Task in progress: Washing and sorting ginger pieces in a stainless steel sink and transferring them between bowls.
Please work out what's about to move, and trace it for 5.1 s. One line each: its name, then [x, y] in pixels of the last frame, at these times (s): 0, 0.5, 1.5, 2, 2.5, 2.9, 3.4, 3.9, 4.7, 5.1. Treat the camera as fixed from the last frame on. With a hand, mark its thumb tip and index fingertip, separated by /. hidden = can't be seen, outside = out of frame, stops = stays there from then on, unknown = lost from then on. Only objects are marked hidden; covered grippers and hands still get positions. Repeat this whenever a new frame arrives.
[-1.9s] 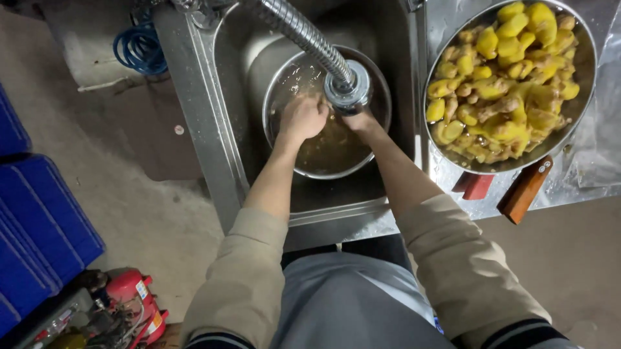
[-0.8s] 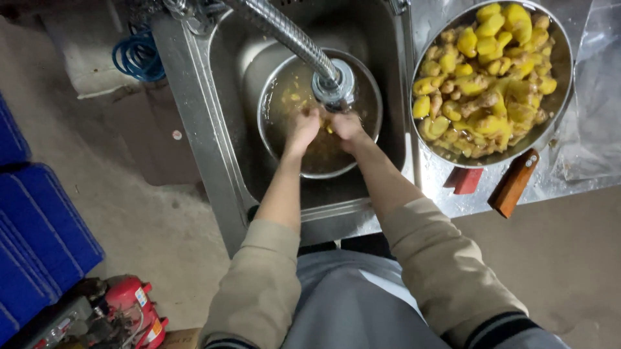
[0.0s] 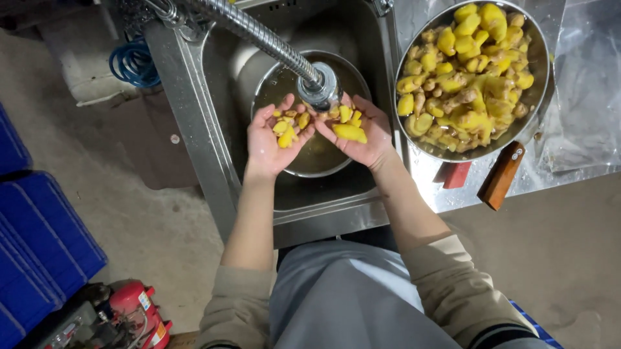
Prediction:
small handful of ginger pieces: hidden hidden hidden hidden hidden [322, 144] [321, 135] [336, 140] hidden hidden
left hand: [280, 102]/[293, 99] [301, 129]/[300, 135] [514, 113]/[516, 90] [306, 110]/[302, 92] [317, 130]/[308, 134] [313, 121]/[312, 127] [309, 111]/[314, 118] [321, 127]/[323, 136] [480, 49]/[501, 49] [350, 121]/[360, 156]
right hand: [349, 95]/[334, 94] [317, 123]/[316, 104] [596, 108]/[567, 81] [324, 101]/[329, 80] [317, 117]/[312, 126] [305, 148]/[316, 133] [320, 113]/[323, 119] [352, 138]/[346, 124] [617, 96]/[609, 73] [511, 130]/[490, 100]

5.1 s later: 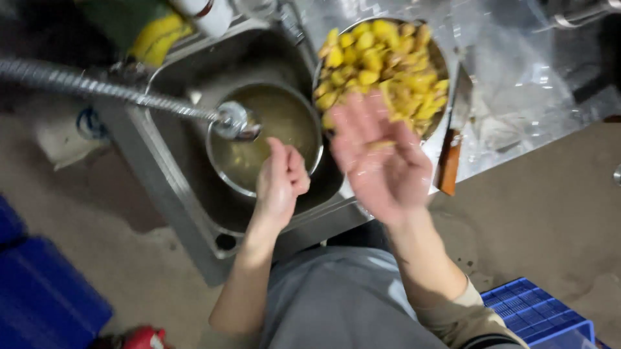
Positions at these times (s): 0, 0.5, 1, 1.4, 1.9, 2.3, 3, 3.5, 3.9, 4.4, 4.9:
steel washing bowl: [264, 141] [264, 141] [264, 141] [264, 141] [264, 141] [264, 141] [264, 141] [264, 141] [264, 141] [269, 145] [285, 145]
left hand: [273, 139]/[292, 169] [248, 141]/[250, 143] [275, 150]/[275, 144] [289, 169]/[283, 170] [292, 169]/[281, 175] [279, 161]/[278, 170] [309, 142]/[310, 129] [267, 142]/[264, 143] [287, 183]/[289, 183] [223, 129]/[217, 127] [274, 139]/[278, 141]
right hand: [403, 122]/[377, 100] [283, 131]/[283, 130] [279, 139]/[291, 132] [291, 160]/[289, 152] [283, 125]/[288, 130] [276, 154]/[278, 145] [401, 119]/[405, 110] [279, 126]/[290, 114] [287, 164]/[291, 161] [308, 156]/[321, 139] [254, 193]/[256, 181]

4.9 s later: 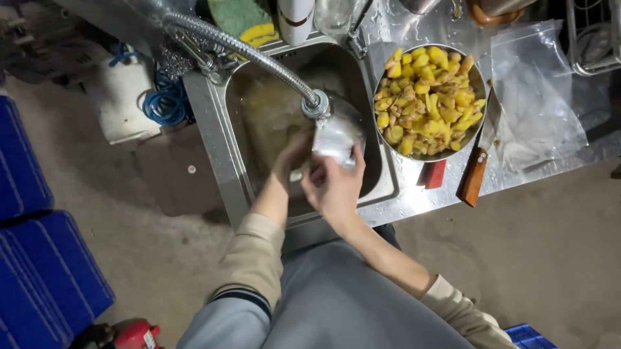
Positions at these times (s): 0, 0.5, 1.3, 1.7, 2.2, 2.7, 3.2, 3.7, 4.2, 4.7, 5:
steel washing bowl: [332, 141] [310, 147] [305, 144] stops
steel bowl of ginger: [430, 103] [430, 103] [415, 106] [390, 135] [366, 138] [366, 135] [376, 130] [377, 126] [385, 122] [395, 117] [408, 109]
left hand: [322, 135]/[321, 139] [285, 143]/[277, 137] [332, 109]/[332, 107] [404, 154]/[371, 98] [387, 170]/[361, 114] [386, 171]/[359, 116] [393, 166]/[363, 117] [402, 157]/[361, 113] [412, 154]/[359, 108] [418, 151]/[366, 108] [437, 146]/[447, 87]
right hand: [306, 173]/[312, 161] [354, 182]/[358, 172] [424, 158]/[421, 144] [407, 172]/[406, 149] [390, 174]/[390, 150] [392, 168]/[393, 145] [405, 164]/[405, 144] [398, 166]/[398, 129] [413, 170]/[413, 123] [430, 163]/[425, 120] [422, 153]/[420, 135]

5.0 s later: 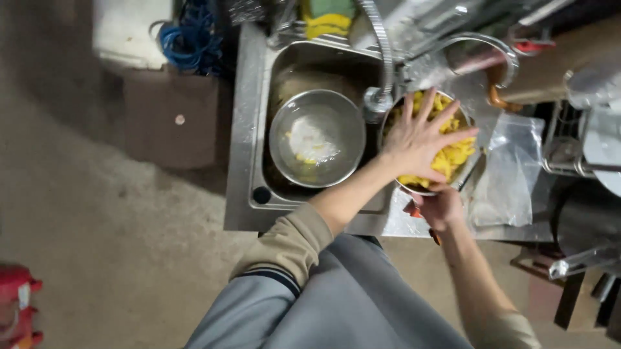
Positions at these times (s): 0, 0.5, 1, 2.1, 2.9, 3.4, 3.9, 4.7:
steel bowl of ginger: [430, 142] [457, 117] [463, 115] stops
left hand: [444, 180]/[477, 133] [432, 81]/[432, 78] [385, 84]/[381, 80] [301, 141]/[302, 143] [306, 123]/[299, 130] [414, 146]/[406, 144] [451, 76]/[449, 67] [339, 180]/[337, 176]
right hand: [425, 182]/[423, 168] [449, 159]/[439, 150] [438, 179]/[424, 170] [318, 150]/[316, 153] [324, 143]/[322, 150] [442, 137]/[442, 124] [506, 140]/[506, 130] [515, 140]/[526, 127]

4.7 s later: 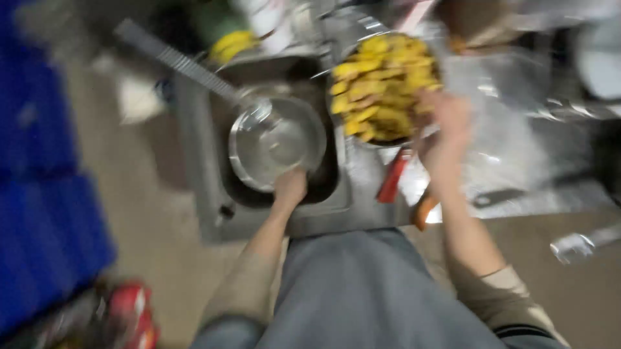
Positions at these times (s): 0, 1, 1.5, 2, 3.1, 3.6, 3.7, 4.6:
steel washing bowl: [278, 143] [200, 154] [200, 158] [266, 192] [325, 238] [308, 228] [300, 227] [304, 206]
red-handled knife: [398, 167] [398, 167] [398, 167] [419, 168] stops
wooden-handled knife: [424, 208] [424, 208] [424, 208] [424, 208] [424, 208] [459, 202] [470, 192] [493, 173]
left hand: [299, 180]/[299, 176] [175, 170]/[194, 176] [161, 176]/[178, 188] [243, 214]/[242, 210] [319, 292]/[310, 283] [303, 277]/[294, 266] [298, 273]/[290, 262] [287, 249]/[278, 239]
right hand: [419, 110]/[418, 94] [180, 118]/[171, 102] [352, 168]/[362, 167] [413, 188]/[442, 180] [466, 215]/[491, 203] [462, 232]/[467, 209] [479, 220]/[488, 197] [438, 189]/[466, 170]

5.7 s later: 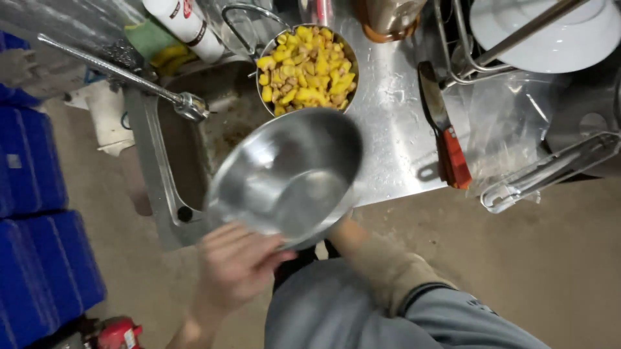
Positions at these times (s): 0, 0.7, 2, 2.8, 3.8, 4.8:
steel washing bowl: [286, 179] [397, 119] stops
steel bowl of ginger: [308, 72] [308, 72] [297, 71] [293, 60] [275, 55] [275, 55]
left hand: [296, 247]/[286, 244] [337, 169]/[345, 157] [293, 59]/[286, 43] [303, 64]/[292, 39] [269, 37]/[266, 20] [296, 57]/[302, 41]
right hand: [298, 150]/[307, 140] [312, 124]/[312, 123] [341, 90]/[337, 91] [341, 69]/[333, 72] [332, 53]/[350, 49] [302, 47]/[305, 28]

